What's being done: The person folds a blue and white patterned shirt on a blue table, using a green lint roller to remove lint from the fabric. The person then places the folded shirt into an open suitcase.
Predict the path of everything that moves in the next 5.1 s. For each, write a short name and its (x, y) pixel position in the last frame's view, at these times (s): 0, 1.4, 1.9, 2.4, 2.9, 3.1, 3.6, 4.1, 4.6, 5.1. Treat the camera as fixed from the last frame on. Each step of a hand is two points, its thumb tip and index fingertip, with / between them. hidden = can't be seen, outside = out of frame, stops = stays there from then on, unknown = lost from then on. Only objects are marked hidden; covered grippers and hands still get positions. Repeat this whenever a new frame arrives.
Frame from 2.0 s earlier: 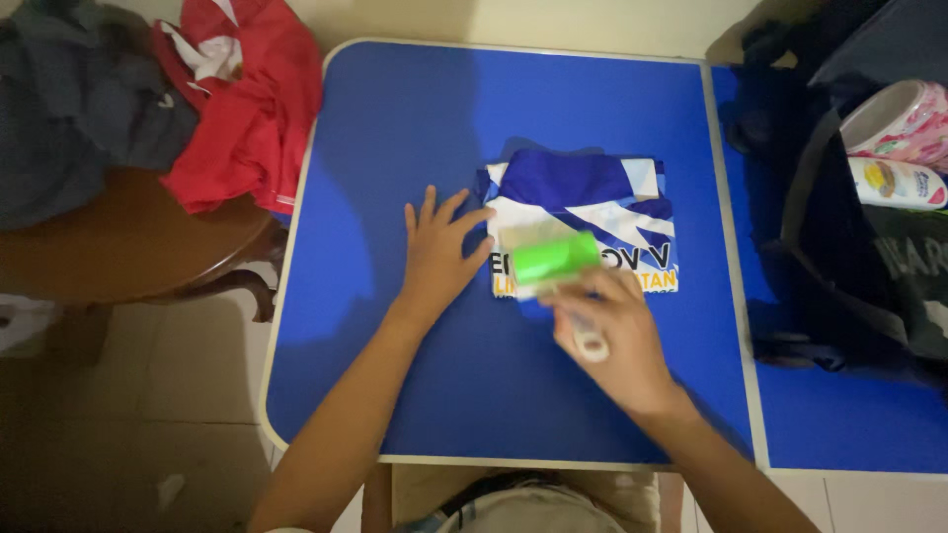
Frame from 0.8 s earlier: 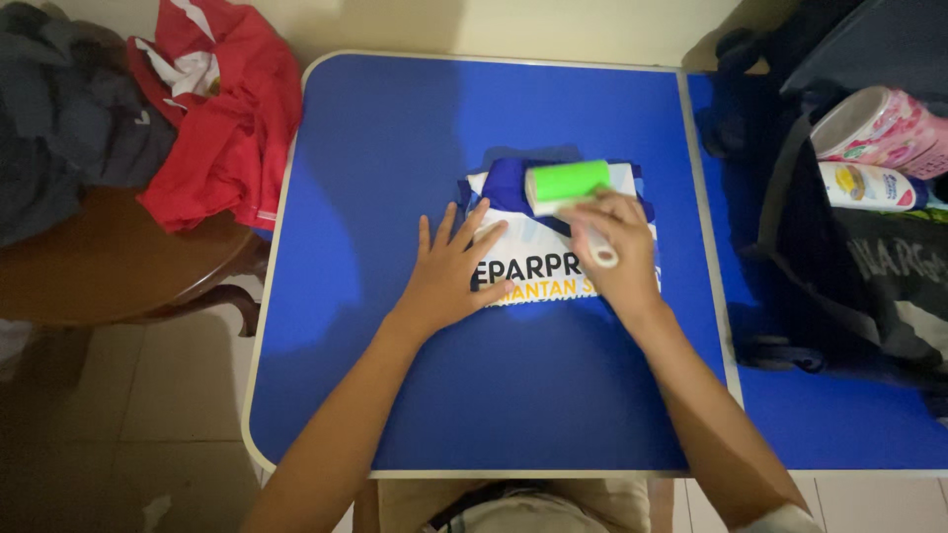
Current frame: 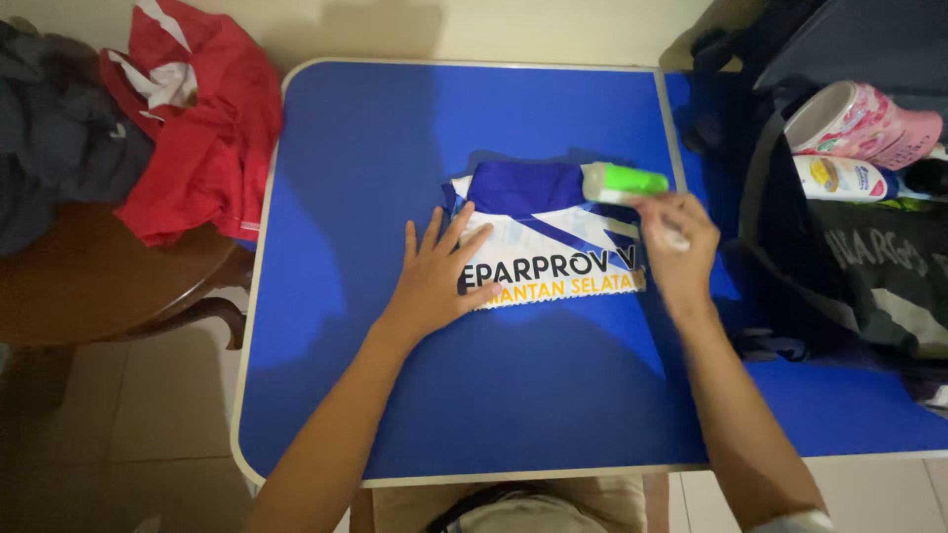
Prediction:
green lint roller: (628, 185) (685, 156) stops
blue and white patterned shirt: (545, 234) (542, 267) (683, 236) outside (923, 278) (879, 273) (860, 263) (834, 183) stops
dark gray garment: (62, 136) (62, 136) (62, 136) (62, 136) (62, 136) (62, 136) (62, 136) (62, 136) (62, 136) (98, 194)
left hand: (499, 291)/(487, 227) (478, 269)/(468, 261) (588, 215)/(566, 183) (835, 220)/(811, 175) (930, 305)/(936, 208) (884, 318)/(873, 219) (806, 246)/(805, 170) (335, 178)/(270, 127) (146, 204)/(96, 178) (167, 219)/(105, 201)
right hand: (648, 211)/(640, 202) (585, 272)/(583, 229) (751, 271)/(773, 208) outside (945, 271)/outside (911, 274)/(934, 226) (905, 247)/outside (516, 121)/(519, 51) (326, 211)/(309, 156) (312, 236)/(287, 182)

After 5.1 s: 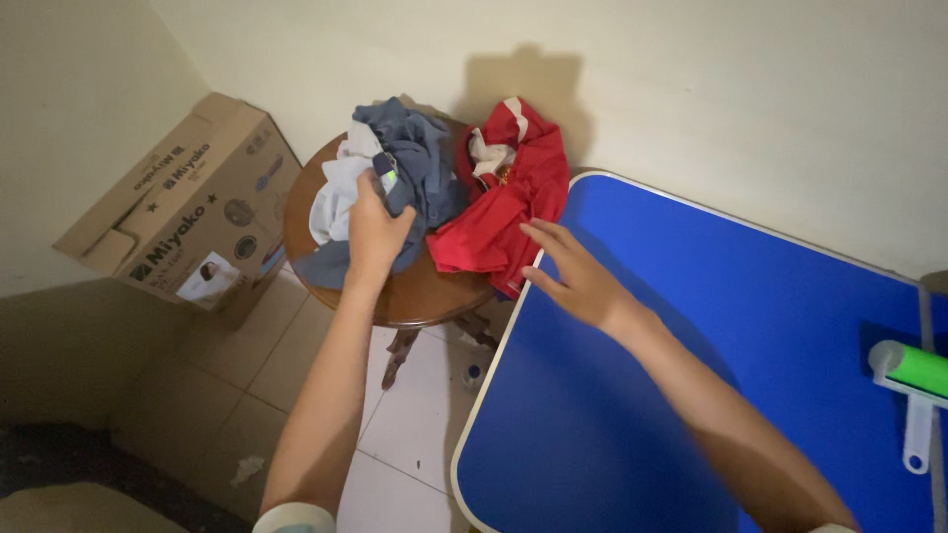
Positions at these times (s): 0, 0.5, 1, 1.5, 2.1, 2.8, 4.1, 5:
dark gray garment: (403, 178) (384, 199) (482, 156) (501, 189) (686, 270) (662, 299) (754, 355) (757, 309)
light gray garment: (339, 185) (316, 199) (405, 226) (445, 265) (424, 253) (349, 195) (443, 194) (443, 194)
left hand: (407, 207)/(377, 176) (339, 210)/(335, 211) (344, 234)/(339, 234) (479, 271)/(481, 226) (447, 211)/(428, 160) (433, 202)/(426, 171) (729, 355)/(713, 325) (686, 361)/(711, 309)
right hand: (525, 275)/(524, 225) (385, 228)/(405, 214) (596, 161)/(547, 133) (596, 182)/(559, 148) (836, 242)/(794, 251) (670, 363)/(670, 317) (755, 434)/(811, 362) (697, 412)/(751, 358)

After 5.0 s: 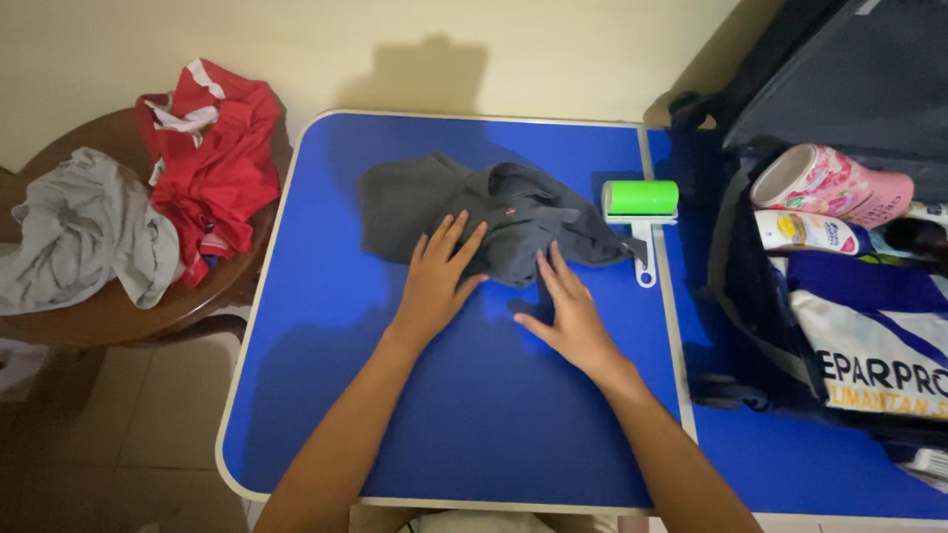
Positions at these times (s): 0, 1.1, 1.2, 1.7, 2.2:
dark gray garment: (489, 215) (489, 236) (490, 240) (473, 259) (482, 250)
left hand: (488, 281)/(483, 226) (497, 277)/(477, 226) (480, 277)/(479, 240) (392, 228)/(430, 220) (450, 248)/(443, 218)
right hand: (518, 322)/(541, 254) (557, 293)/(560, 255) (556, 289)/(566, 242) (576, 270)/(565, 257) (579, 265)/(644, 215)

